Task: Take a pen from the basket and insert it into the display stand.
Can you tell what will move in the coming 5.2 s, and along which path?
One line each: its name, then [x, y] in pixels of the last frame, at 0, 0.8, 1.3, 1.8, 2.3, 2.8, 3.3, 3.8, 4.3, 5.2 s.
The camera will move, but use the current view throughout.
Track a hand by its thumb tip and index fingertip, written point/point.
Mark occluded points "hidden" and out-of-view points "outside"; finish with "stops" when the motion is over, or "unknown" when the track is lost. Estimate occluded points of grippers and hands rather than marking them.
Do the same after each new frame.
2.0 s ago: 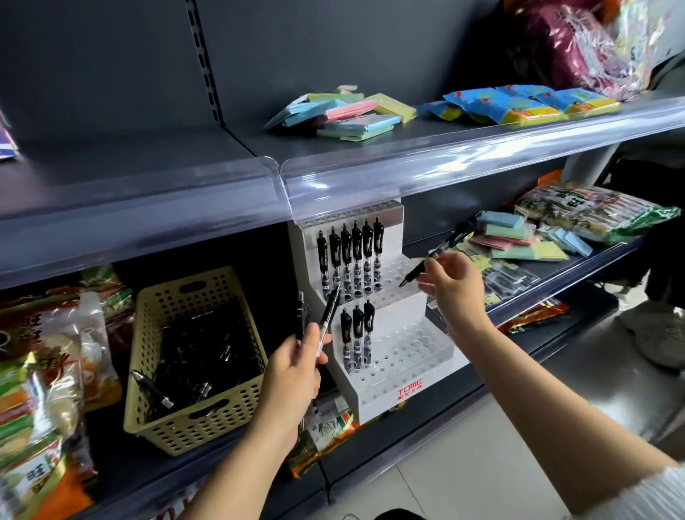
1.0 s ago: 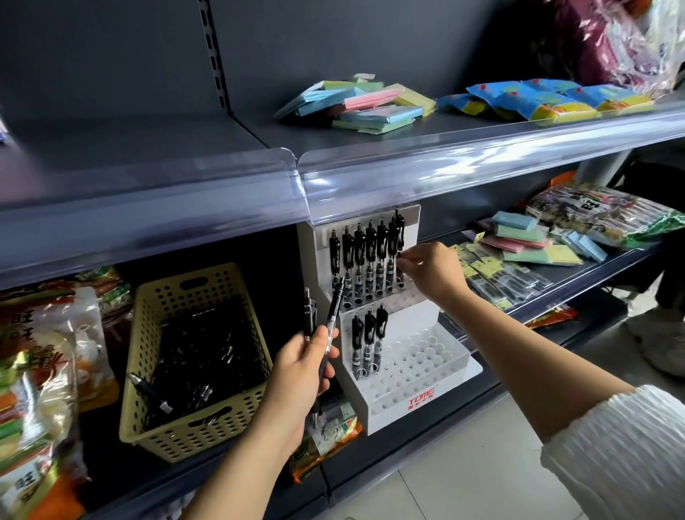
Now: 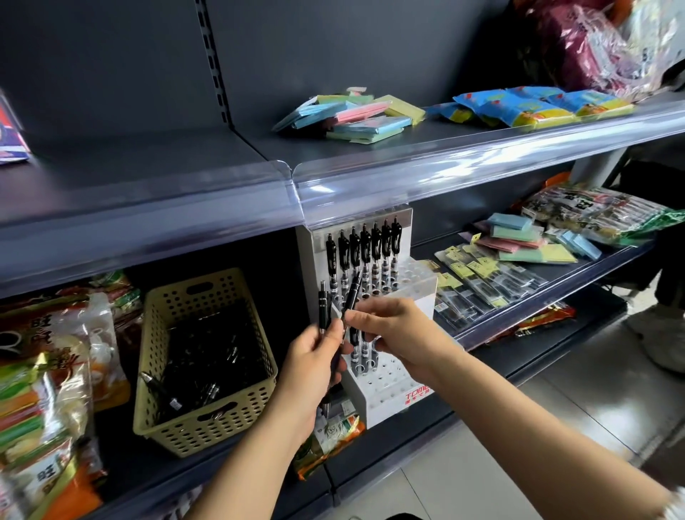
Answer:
black gel pen: [349, 307] [431, 254] [417, 235] [405, 246] stops
black gel pen: [323, 319] [318, 324] [318, 320] [326, 327] [337, 319] [362, 335] [381, 323] [447, 226] [415, 241] [414, 246]
left hand: [340, 318]/[350, 323] [330, 315]/[345, 326] [321, 320]/[330, 313] [328, 322]/[332, 305] [342, 318]/[337, 301] [362, 320]/[349, 304] [368, 319]/[363, 304] [344, 307]/[341, 296] [342, 309]/[341, 300] [341, 312]/[342, 303]
right hand: [342, 315]/[349, 318] [423, 263]/[423, 257] [411, 243]/[413, 241] [408, 256]/[404, 264] [409, 260]/[411, 251] [367, 332]/[366, 331] [380, 331]/[379, 330] [437, 234]/[443, 236] [413, 242]/[414, 248] [415, 253]/[413, 259]

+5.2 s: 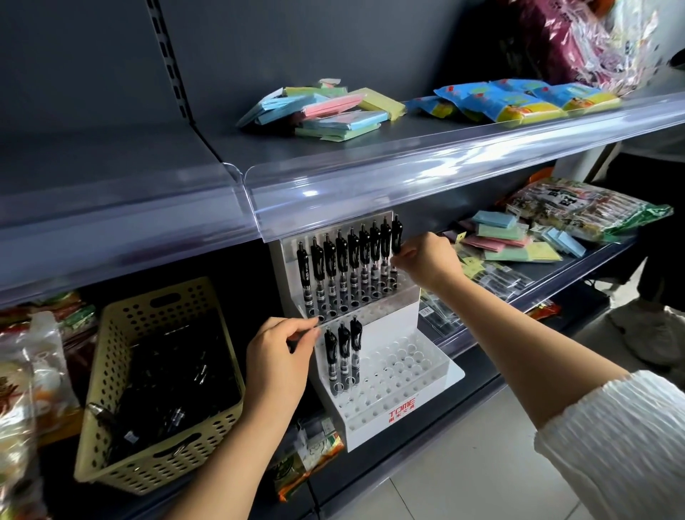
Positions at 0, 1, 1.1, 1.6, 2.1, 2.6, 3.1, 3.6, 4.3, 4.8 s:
bunch of black gel pens: hidden hidden hidden hidden hidden [161, 392] [162, 396] [163, 377] [143, 371] [150, 358]
left hand: [316, 327]/[317, 317] [131, 412]/[136, 392] [108, 429]/[110, 404] [95, 441]/[94, 409] [96, 438]/[89, 406] [94, 441]/[89, 406] [94, 438]/[86, 408] [96, 434]/[83, 410] [120, 384]/[125, 336] [161, 365]/[162, 371]
right hand: [397, 258]/[394, 265] [196, 391]/[201, 356] [176, 399]/[185, 364] [173, 387]/[205, 377] [161, 395]/[174, 380] [117, 443]/[139, 417] [143, 403]/[148, 398] [139, 375]/[152, 363] [117, 385]/[112, 376] [157, 355]/[144, 356]

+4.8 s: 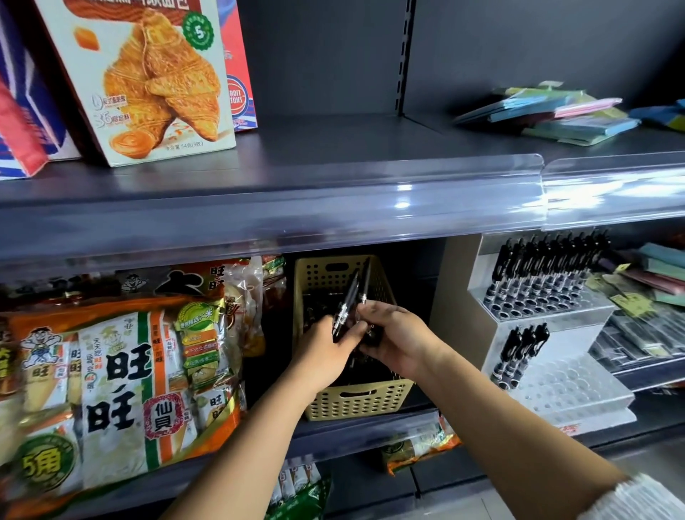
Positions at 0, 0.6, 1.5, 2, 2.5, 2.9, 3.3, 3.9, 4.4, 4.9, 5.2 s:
black gel pen: hidden hidden hidden [439, 369] [466, 391] [572, 299] [536, 269] [509, 280] [517, 281] stops
black gel pen: hidden hidden hidden hidden hidden [442, 396] [442, 387] [442, 382] [470, 373] [464, 393] [524, 319]
black gel pen: hidden hidden hidden hidden [437, 347] [421, 343] [425, 332] [427, 333] [444, 334] [446, 341] [436, 337]
black gel pen: hidden hidden hidden hidden [424, 344] [410, 337] [414, 329] [414, 329] [424, 328] [427, 333] [424, 334]
bunch of black gel pens: [352, 311] [321, 311] [359, 360] [400, 369] hidden hidden hidden hidden hidden hidden hidden
left hand: [364, 319]/[352, 325] [334, 314]/[338, 326] [400, 365]/[391, 343] [443, 388]/[425, 360] [470, 373]/[467, 369] [449, 359]/[444, 365] [446, 356]/[447, 365] [447, 354]/[445, 361] [475, 350]/[458, 336] [471, 355]/[464, 348] [461, 356]/[456, 352]
right hand: [357, 310]/[353, 308] [426, 270]/[374, 291] [378, 323]/[372, 304] [461, 331]/[453, 315] [479, 379]/[472, 364] [546, 307]/[555, 314] [519, 272]/[531, 280] [488, 293]/[506, 300] [483, 303]/[494, 308] [477, 354]/[458, 344] [510, 326]/[503, 306]

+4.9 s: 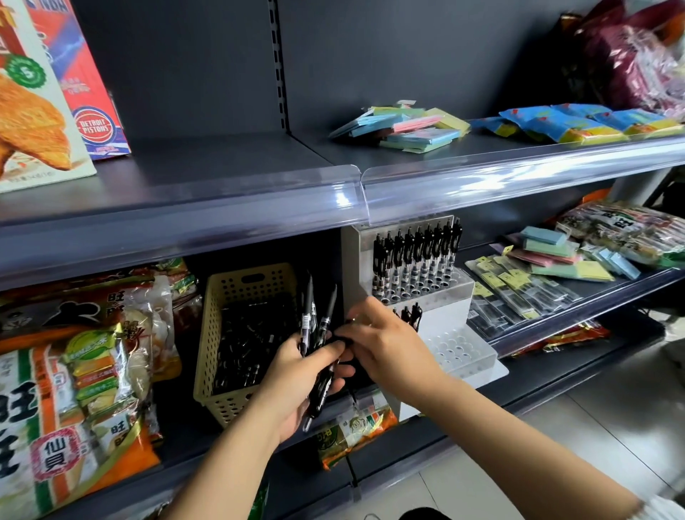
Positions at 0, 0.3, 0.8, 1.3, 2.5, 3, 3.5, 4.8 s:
black gel pen: [331, 370] [381, 300] [412, 254] [392, 271] stops
black gel pen: hidden hidden hidden hidden [316, 359] [339, 353] [422, 258] [401, 269]
black gel pen: [323, 329] [316, 327] [315, 327] [312, 327] [317, 320] [323, 318] [316, 320] [308, 325]
left hand: [343, 338]/[340, 333] [338, 340]/[336, 338] [337, 338]/[333, 338] [331, 339]/[328, 337] [317, 319]/[332, 331] [331, 329]/[341, 344] [326, 330]/[335, 341] [316, 335]/[326, 346]
right hand: [350, 336]/[338, 330] [380, 308]/[373, 292] [404, 263]/[406, 262] [388, 287]/[400, 297] [405, 281]/[399, 274] [366, 323]/[355, 315] [420, 273]/[418, 257] [402, 282]/[408, 292]

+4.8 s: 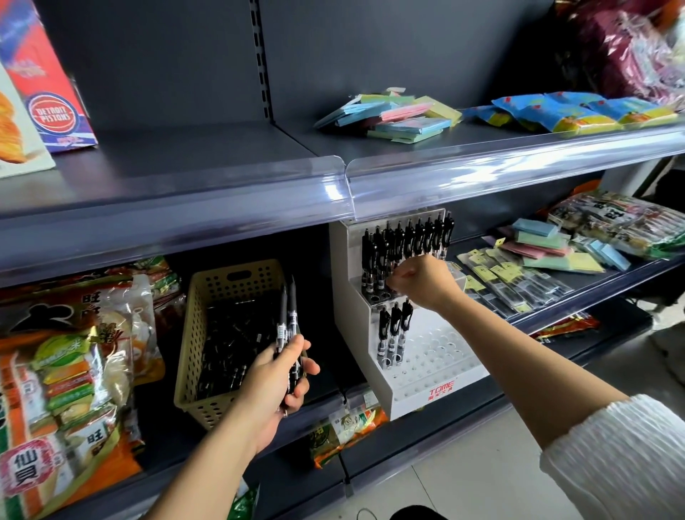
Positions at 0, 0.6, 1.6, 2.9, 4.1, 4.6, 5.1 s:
black gel pen: [295, 367] [295, 367] [346, 350] [406, 260] stops
black gel pen: [293, 326] [292, 325] [337, 332] [312, 328] [349, 329] [360, 351] [449, 235]
black gel pen: [281, 332] [280, 334] [327, 331] [304, 329] [324, 327] [337, 329] [345, 340]
left hand: [302, 336]/[313, 347] [301, 338]/[311, 347] [347, 345]/[363, 345] [326, 326]/[330, 335] [354, 339]/[358, 335] [356, 334]/[372, 350] [346, 341]/[353, 354]
right hand: [392, 278]/[398, 288] [392, 276]/[394, 278] [369, 320]/[353, 305] [404, 272]/[404, 272] [380, 305]/[368, 290] [379, 330]/[375, 320] [431, 251]/[440, 240]

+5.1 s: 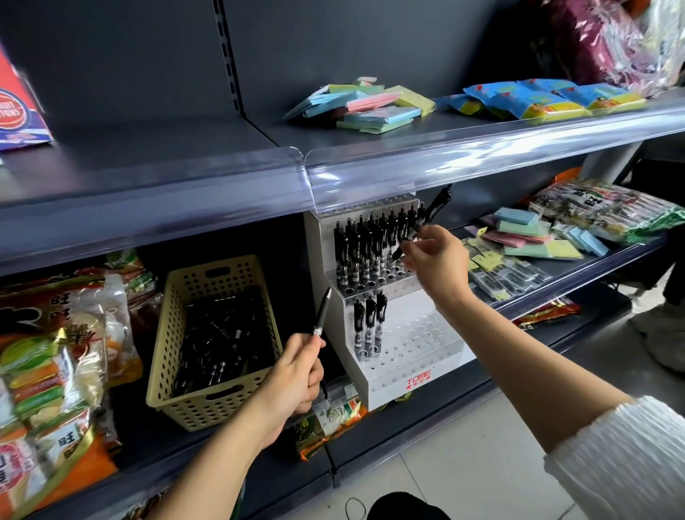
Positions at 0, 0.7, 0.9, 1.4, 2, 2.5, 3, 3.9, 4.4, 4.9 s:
black gel pen: [421, 225] [393, 248] [389, 251] stops
black gel pen: [317, 333] [302, 328] [301, 329] [303, 328] [333, 341] [430, 239] [410, 231] [398, 246] [398, 247] [392, 247]
left hand: [317, 334]/[326, 346] [303, 332]/[311, 340] [302, 333]/[311, 340] [304, 333]/[313, 341] [330, 339]/[345, 337] [296, 334]/[298, 321] [289, 360]/[278, 336] stops
right hand: [404, 242]/[413, 230] [383, 264]/[396, 272] [386, 256]/[393, 267] [390, 258]/[394, 266] [353, 322]/[338, 308] [412, 258]/[409, 250] [402, 240]/[410, 236] [395, 253]/[398, 257] [398, 246]/[401, 253] [394, 246]/[401, 243]

